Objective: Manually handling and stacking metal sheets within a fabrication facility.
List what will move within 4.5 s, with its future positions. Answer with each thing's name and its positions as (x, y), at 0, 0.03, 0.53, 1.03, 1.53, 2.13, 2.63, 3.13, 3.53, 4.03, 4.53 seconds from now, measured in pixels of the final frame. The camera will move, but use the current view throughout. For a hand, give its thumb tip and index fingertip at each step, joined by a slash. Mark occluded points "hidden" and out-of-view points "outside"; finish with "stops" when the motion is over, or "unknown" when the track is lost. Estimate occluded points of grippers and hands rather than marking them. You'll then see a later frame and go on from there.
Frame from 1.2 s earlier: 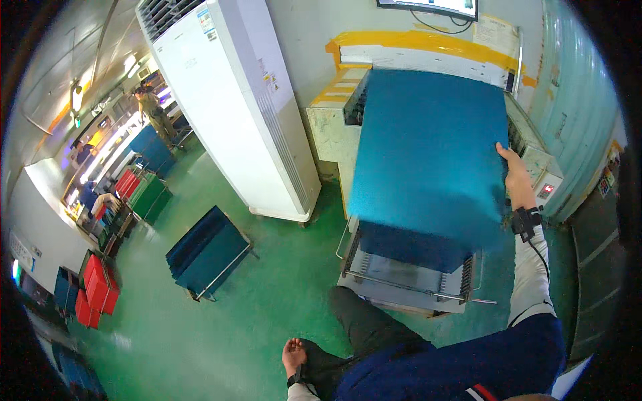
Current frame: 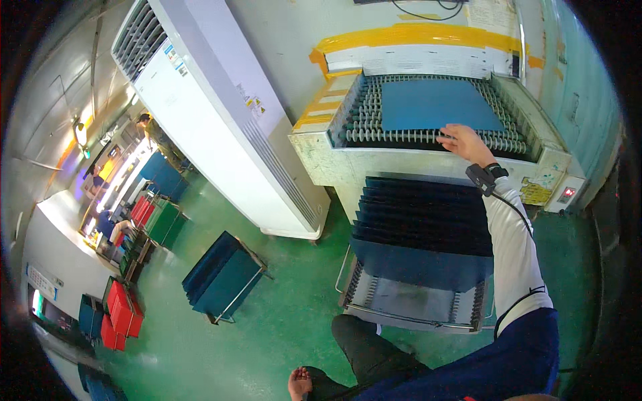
left hand: (294, 371)/(302, 371) (295, 371)/(303, 371) (298, 369)/(302, 368) (298, 372)/(302, 370) (303, 367)/(307, 366) stops
right hand: (452, 125)/(448, 124) (450, 125)/(446, 124) (431, 135)/(437, 123) (428, 131)/(427, 118) (437, 262)/(420, 239) (425, 284)/(420, 260) (442, 244)/(439, 229) (444, 248)/(448, 231) (444, 248)/(450, 230) (440, 245)/(445, 228) (437, 249)/(442, 230)

